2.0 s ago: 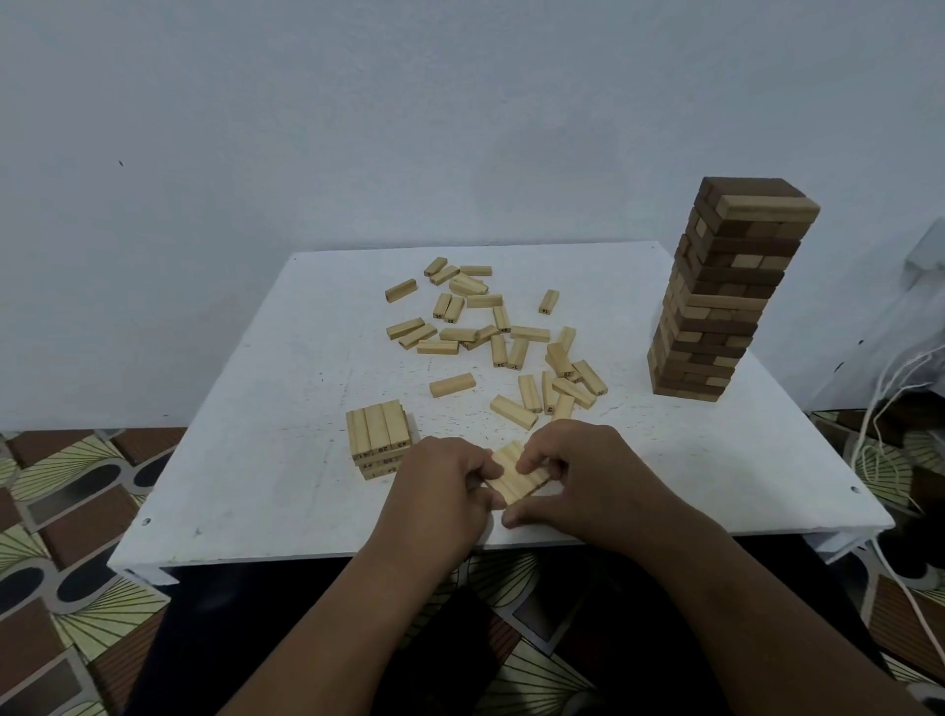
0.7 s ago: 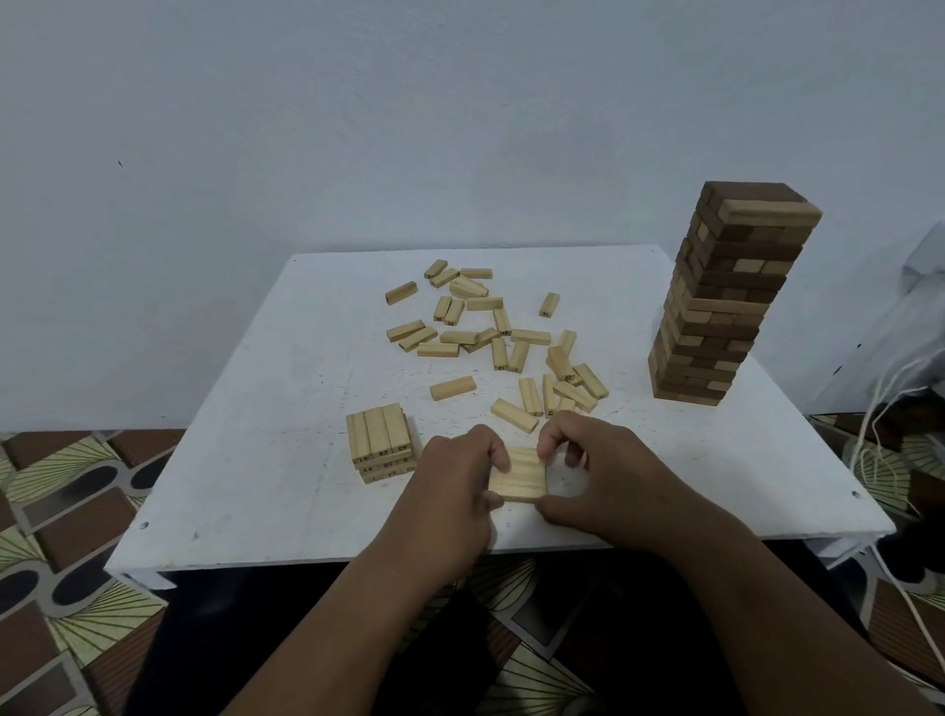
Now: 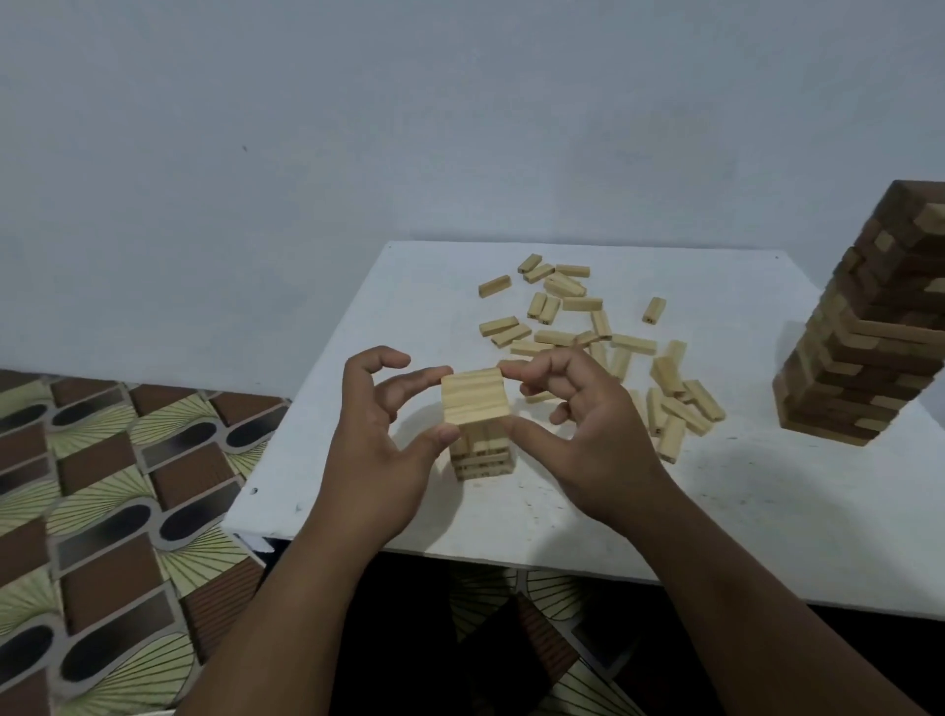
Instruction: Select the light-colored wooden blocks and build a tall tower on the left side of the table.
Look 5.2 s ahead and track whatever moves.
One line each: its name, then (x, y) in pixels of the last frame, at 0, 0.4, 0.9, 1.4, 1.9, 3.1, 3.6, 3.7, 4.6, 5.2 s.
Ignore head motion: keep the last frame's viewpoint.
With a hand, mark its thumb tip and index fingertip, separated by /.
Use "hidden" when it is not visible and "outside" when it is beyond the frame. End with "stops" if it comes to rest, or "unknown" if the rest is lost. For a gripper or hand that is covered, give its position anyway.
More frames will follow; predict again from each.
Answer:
row of three light wooden blocks: (475, 396) (472, 419) stops
left hand: (450, 429)/(413, 369) (447, 449)/(415, 388) (453, 455)/(426, 383) (407, 394)/(430, 393) (414, 403)/(447, 382) (434, 431)/(428, 377) (442, 451)/(433, 387) (442, 450)/(432, 385) (389, 373)/(429, 355) (494, 285)/(488, 260)
right hand: (500, 424)/(522, 379) (501, 444)/(515, 398) (505, 452)/(513, 403) (544, 388)/(492, 378) (536, 390)/(493, 379) (501, 441)/(516, 374) (505, 441)/(504, 383) (506, 442)/(505, 385) (550, 392)/(535, 351) (548, 288)/(532, 276)

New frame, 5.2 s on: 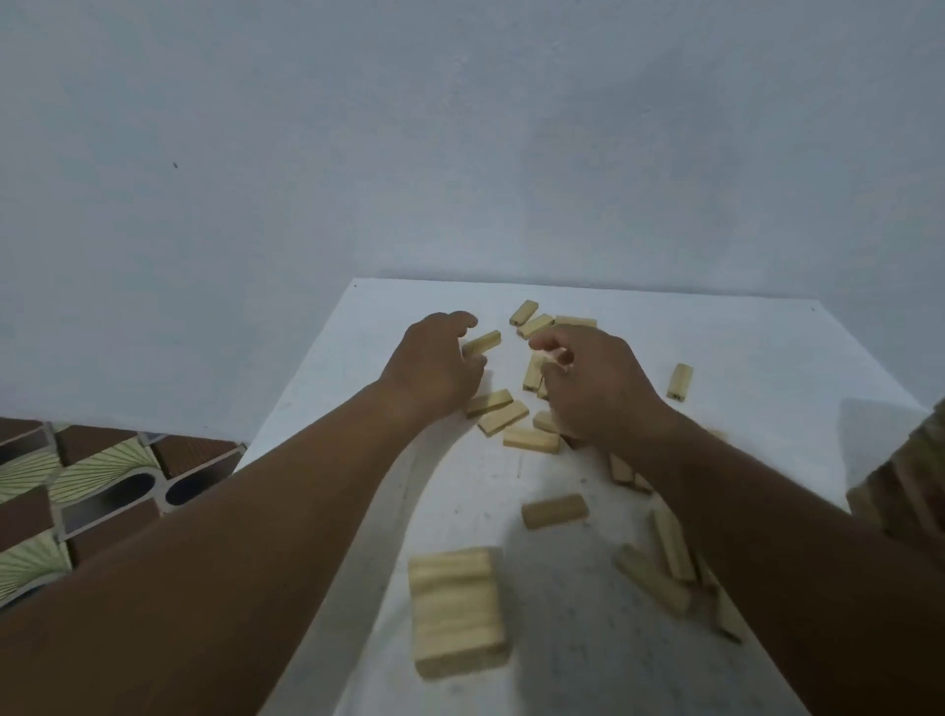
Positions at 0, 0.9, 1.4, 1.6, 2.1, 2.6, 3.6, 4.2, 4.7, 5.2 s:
light wooden block: (481, 344) (467, 315) (636, 597) (627, 658) outside outside outside outside (423, 622) (421, 606)
pair of light wooden blocks: (530, 319) (522, 320) (641, 691) (648, 698) (667, 715) (657, 710) outside outside (476, 613) (468, 594)
left hand: (481, 351)/(473, 316) (469, 309)/(471, 326) (638, 613)/(662, 634) (644, 681)/(646, 654) outside outside/(615, 701) outside outside (457, 691)/(409, 565) (443, 662)/(396, 526)
right hand: (551, 360)/(530, 341) (511, 335)/(500, 311) (619, 707)/(593, 706) outside/(621, 703) outside/(636, 714) outside outside/(628, 666) outside/(680, 691) (470, 656)/(463, 602) (458, 648)/(451, 559)

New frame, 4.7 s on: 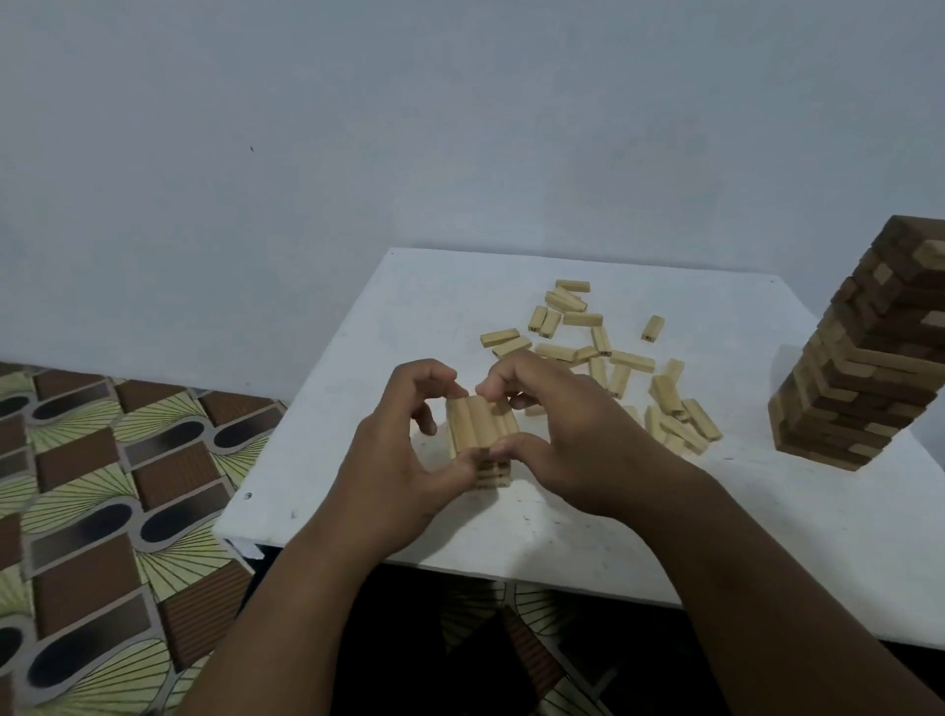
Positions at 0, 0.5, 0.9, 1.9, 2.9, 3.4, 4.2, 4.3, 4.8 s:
light wooden block: (534, 409) (534, 409) (534, 409) (534, 409) hidden hidden (586, 482) stops
pair of light wooden blocks: (627, 433) (627, 433) (627, 433) (627, 433) (627, 433) (631, 446) (618, 485) stops
left hand: (480, 463)/(455, 383) (470, 460)/(444, 370) (468, 459)/(442, 369) (494, 436)/(487, 362) (597, 462)/(614, 395) (581, 499)/(626, 438) (577, 514)/(604, 507) (580, 510)/(604, 491) (590, 507)/(608, 478)
right hand: (489, 445)/(488, 400) (480, 452)/(479, 393) (480, 455)/(473, 387) (580, 424)/(579, 379) (638, 459)/(635, 429) (656, 461)/(624, 429) (618, 509)/(616, 505) stops

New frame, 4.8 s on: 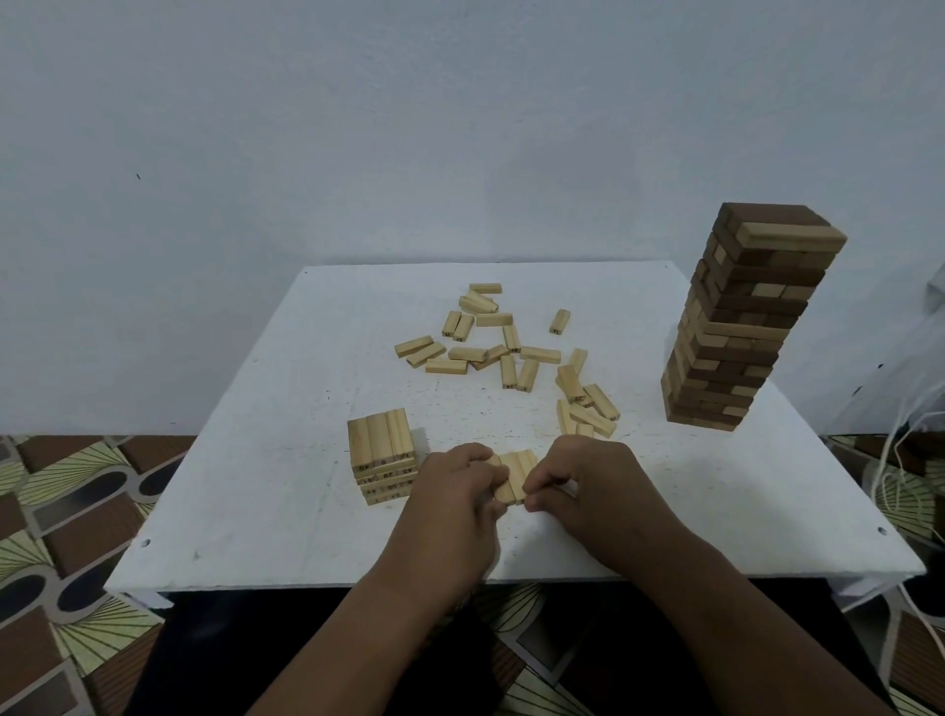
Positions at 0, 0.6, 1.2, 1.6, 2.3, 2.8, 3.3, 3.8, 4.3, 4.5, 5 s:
light wooden block: (501, 481) (500, 482) (503, 491) (510, 505) (515, 509) (521, 513) (474, 417) (370, 428) (381, 447) stops
pair of light wooden blocks: (520, 472) (518, 474) (516, 477) (520, 484) (517, 487) (529, 486) (467, 387) (365, 403) (375, 422) stops
left hand: (499, 500)/(513, 469) (495, 496)/(517, 472) (486, 499)/(520, 483) (497, 518)/(515, 509) (502, 512)/(519, 501) (487, 519)/(520, 504) (445, 431)/(404, 377) (344, 444)/(297, 400) (351, 461)/(316, 414) (353, 463)/(318, 409) (332, 450)/(325, 390)
right hand: (522, 492)/(518, 490) (525, 489)/(515, 477) (530, 497)/(521, 490) (535, 507)/(524, 500) (522, 527)/(538, 505) (541, 523)/(541, 486) (499, 434)/(531, 373) (389, 438)/(419, 384) (403, 458)/(427, 398) (406, 458)/(425, 401) (410, 442)/(405, 392)

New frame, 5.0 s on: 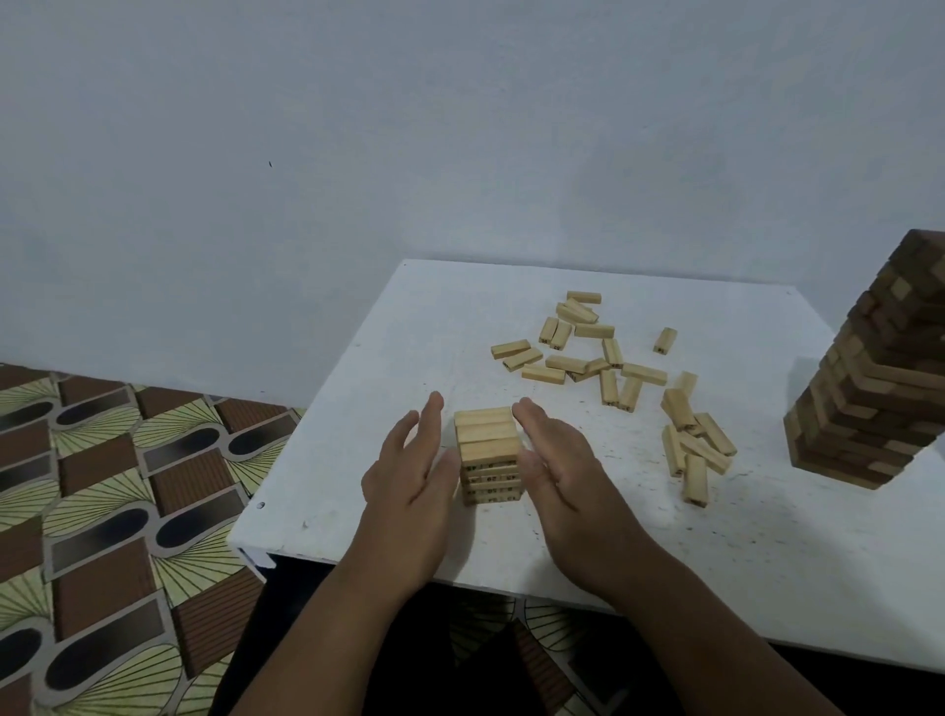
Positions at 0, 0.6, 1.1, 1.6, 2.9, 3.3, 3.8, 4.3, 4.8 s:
pair of light wooden blocks: (517, 354) (517, 354) (517, 354) (517, 354) (517, 354) (517, 354) (520, 354) (583, 331) (618, 520)
light wooden block: (543, 375) (543, 375) (543, 375) (543, 375) (543, 375) (550, 386) (557, 400) (631, 420) (647, 514)
left hand: (447, 445)/(441, 384) (460, 451)/(456, 395) (460, 448)/(446, 396) (460, 453)/(444, 398) (393, 421)/(432, 400) (447, 358)/(462, 344) (521, 362)/(524, 350) (586, 339)/(589, 330) (625, 526)/(620, 514)
right hand: (523, 449)/(516, 396) (515, 457)/(516, 402) (516, 456)/(517, 400) (518, 457)/(517, 402) (566, 408)/(544, 371) (543, 397)/(527, 369) (556, 399)/(551, 384) (627, 412)/(634, 411) (645, 510)/(653, 525)

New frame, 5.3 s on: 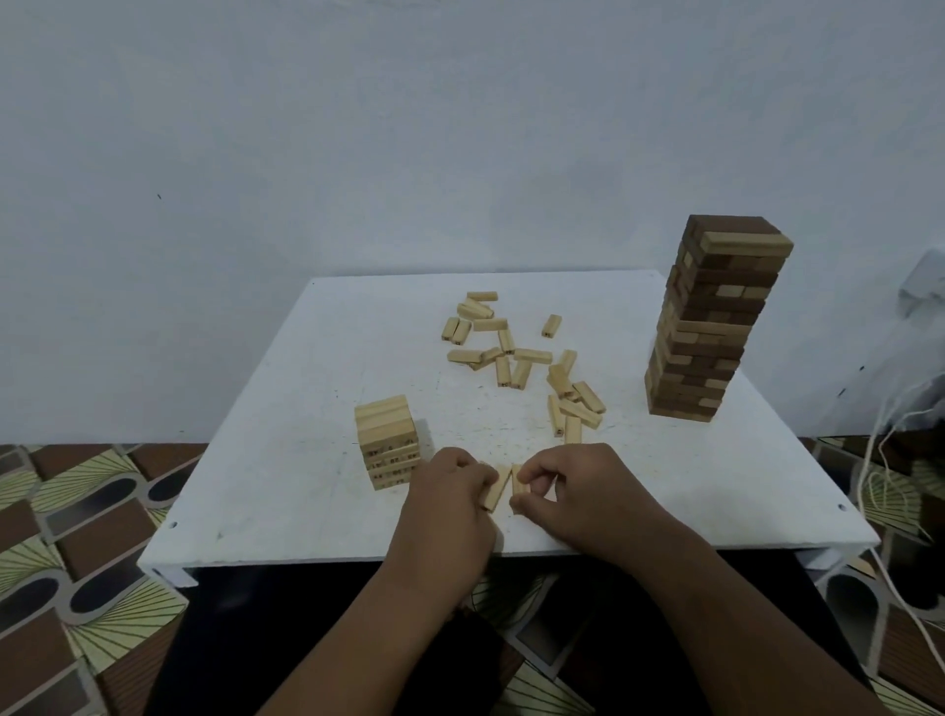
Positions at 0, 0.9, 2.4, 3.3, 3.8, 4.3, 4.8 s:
pair of light wooden blocks: (493, 487) (495, 489) (365, 409) (372, 416) stops
light wooden block: (520, 486) (522, 489) (396, 401) (400, 407) stops
left hand: (477, 497)/(499, 467) (505, 509)/(503, 424) (376, 436)/(324, 360) (377, 435)/(327, 360) (365, 430)/(318, 358) (388, 306)/(393, 280) (444, 299)/(457, 283)
right hand: (508, 497)/(515, 482) (503, 512)/(493, 466) (383, 423)/(381, 383) (382, 434)/(378, 381) (390, 430)/(379, 363) (454, 333)/(449, 313) (482, 290)/(475, 267)

